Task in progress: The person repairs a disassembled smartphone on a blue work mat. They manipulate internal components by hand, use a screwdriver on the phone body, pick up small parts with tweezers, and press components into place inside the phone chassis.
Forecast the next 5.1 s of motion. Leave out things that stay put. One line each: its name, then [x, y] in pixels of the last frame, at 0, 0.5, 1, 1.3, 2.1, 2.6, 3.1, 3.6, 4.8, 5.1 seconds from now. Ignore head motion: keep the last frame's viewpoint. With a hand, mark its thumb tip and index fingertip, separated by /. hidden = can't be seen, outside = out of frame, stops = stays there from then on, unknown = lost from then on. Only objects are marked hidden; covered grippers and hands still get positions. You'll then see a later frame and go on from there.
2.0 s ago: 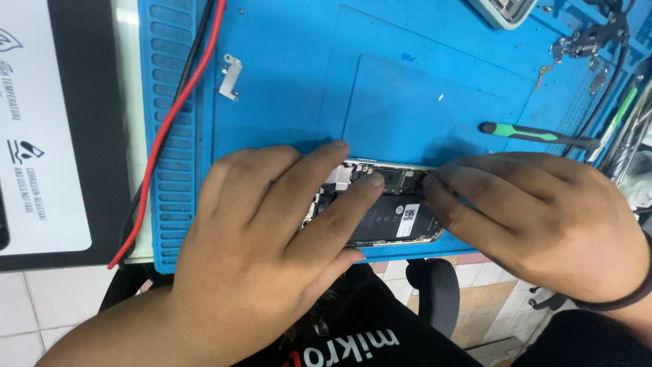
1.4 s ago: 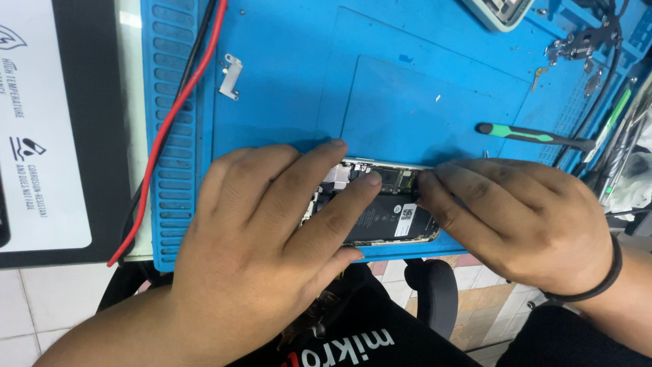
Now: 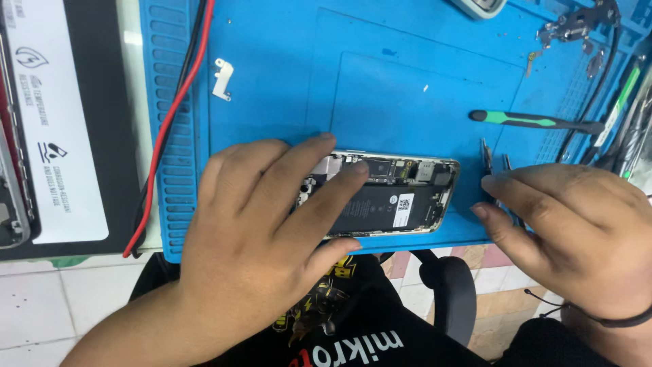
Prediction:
opened white smartphone with black battery: [375, 194] [400, 207] [400, 212] [401, 211] [404, 210] [409, 211] [421, 223] [420, 223] [419, 225] [414, 227]
left hand: [351, 260]/[355, 173] [369, 255]/[367, 178] [372, 256]/[365, 183] [372, 258]/[370, 184] [376, 256]/[370, 184] [375, 256]/[384, 173] [375, 259]/[392, 194] [377, 262]/[387, 225] [375, 264]/[383, 231] [374, 267]/[385, 229]
right hand: [480, 205]/[491, 184] [459, 204]/[477, 172] [456, 199]/[474, 173] [454, 196]/[464, 170] [448, 200]/[469, 175] [456, 221]/[481, 170] [474, 178]/[464, 177] [463, 188]/[441, 189] [467, 218]/[478, 187] [475, 216]/[479, 191]

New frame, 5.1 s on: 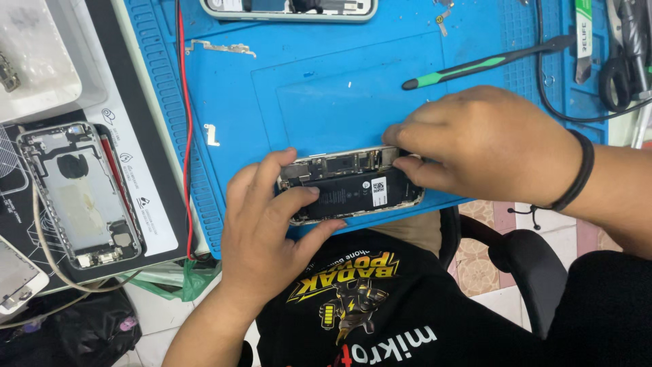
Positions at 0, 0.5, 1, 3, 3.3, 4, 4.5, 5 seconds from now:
opened white smartphone with black battery: [350, 185] [348, 186] [349, 186] [391, 195] [383, 199] [392, 207] [389, 206] [385, 208]
left hand: [339, 226]/[308, 187] [337, 226]/[306, 188] [337, 226]/[307, 189] [412, 187]/[382, 173] [407, 193]/[379, 179] [412, 199]/[386, 186] [406, 203]/[380, 186] [407, 203]/[383, 187]
right hand: [408, 163]/[397, 141] [403, 170]/[397, 152] [394, 168]/[400, 138] outside outside [557, 88]/[572, 84] [518, 162]/[521, 146] [438, 169]/[434, 156]

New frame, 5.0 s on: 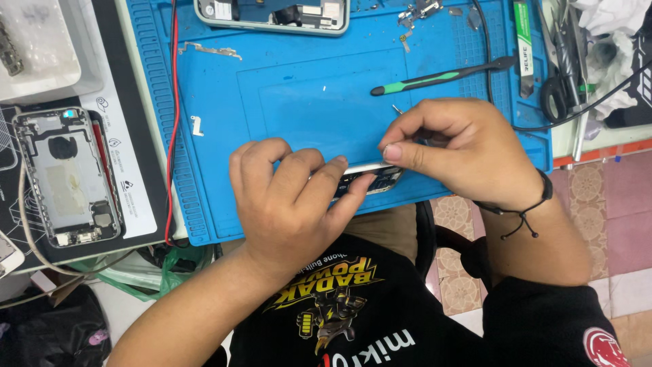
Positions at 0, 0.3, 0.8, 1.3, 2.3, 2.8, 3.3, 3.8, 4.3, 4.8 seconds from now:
opened white smartphone with black battery: [344, 185] [344, 183] [344, 181] [343, 179] [339, 169] [333, 166] [333, 168] [336, 178] [331, 177] [332, 171]
left hand: [365, 183]/[341, 165] [364, 182]/[340, 164] [365, 178]/[339, 161] [364, 174]/[337, 158] [362, 158]/[331, 142] [354, 155]/[321, 141] [355, 164]/[325, 145] [361, 167]/[331, 149] [357, 166]/[326, 150] [357, 157]/[325, 143]

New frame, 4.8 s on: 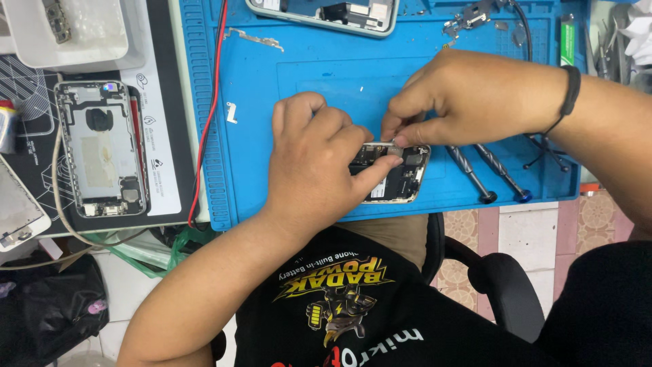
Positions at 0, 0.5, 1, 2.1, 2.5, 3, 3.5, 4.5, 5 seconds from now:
opened white smartphone with black battery: [367, 173] [350, 173] [320, 179] [340, 169] [350, 166] [350, 163] [345, 160] [342, 160] [349, 159]
SIM tray with card: [385, 145] [318, 93] [245, 100] [241, 110] stops
left hand: [393, 162]/[364, 144] [374, 169]/[346, 142] [317, 205]/[294, 194] [345, 208]/[318, 150] [352, 207]/[326, 140] [353, 204]/[325, 138] [351, 204]/[322, 136] [352, 203]/[324, 137] [350, 200]/[324, 142]
right hand: [404, 145]/[387, 138] [316, 89]/[312, 78] [236, 95]/[227, 82] [404, 166]/[401, 133] [394, 156]/[382, 143] [396, 156]/[380, 145] [393, 154]/[378, 146] [385, 156]/[378, 151] [421, 152]/[419, 127]

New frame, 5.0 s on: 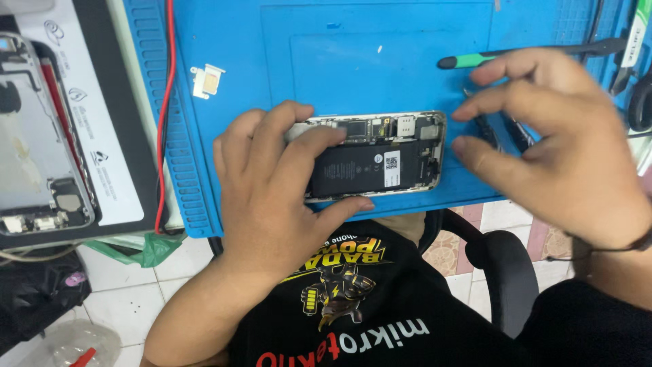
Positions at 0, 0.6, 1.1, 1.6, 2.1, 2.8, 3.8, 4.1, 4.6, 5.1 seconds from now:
left hand: [365, 206]/[335, 135] [374, 202]/[340, 160] [376, 203]/[339, 164] [373, 201]/[338, 167] [371, 203]/[337, 174] [370, 205]/[333, 176] stops
right hand: [462, 146]/[465, 113] [409, 184]/[434, 136] [426, 150]/[442, 125] [425, 142]/[437, 123] [424, 142]/[434, 123] [421, 146]/[424, 125] [417, 148]/[427, 122] [413, 147]/[423, 123] [413, 146]/[421, 133] [412, 150]/[420, 124]

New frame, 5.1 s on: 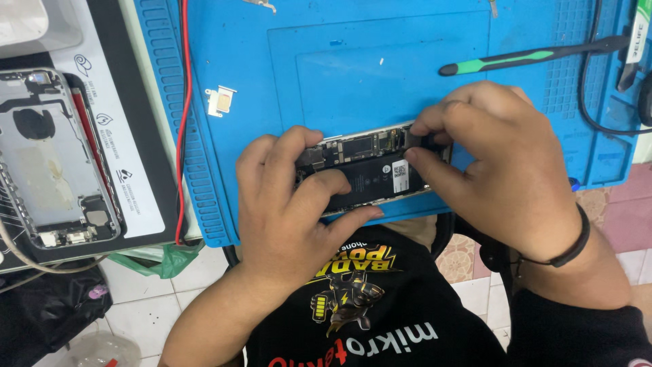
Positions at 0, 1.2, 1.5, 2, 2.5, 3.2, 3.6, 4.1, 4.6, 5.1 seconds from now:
opened white smartphone with black battery: [372, 169] [372, 170] [372, 171] [372, 171] [356, 177] [334, 190] [326, 202] [349, 182] [369, 172] [378, 171]
small silver SIM reader module: [413, 139] [411, 138] [410, 133] [409, 129] [325, 77] [244, 118] [201, 130] [201, 118] stops
left hand: [372, 214]/[338, 185] [376, 215]/[337, 185] [374, 216]/[337, 186] [374, 215]/[336, 185] [363, 225]/[326, 185] [352, 236]/[311, 193] [349, 240]/[315, 179] [353, 234]/[316, 197] [371, 220]/[333, 190] [378, 213]/[349, 165]
right hand: [416, 157]/[422, 132] [414, 150]/[426, 138] [414, 146]/[419, 131] [417, 133]/[418, 118] [332, 82]/[323, 56] [223, 115]/[195, 91] [163, 132]/[139, 119] [301, 79]/[305, 52] [432, 204]/[435, 112] [432, 198]/[445, 125]

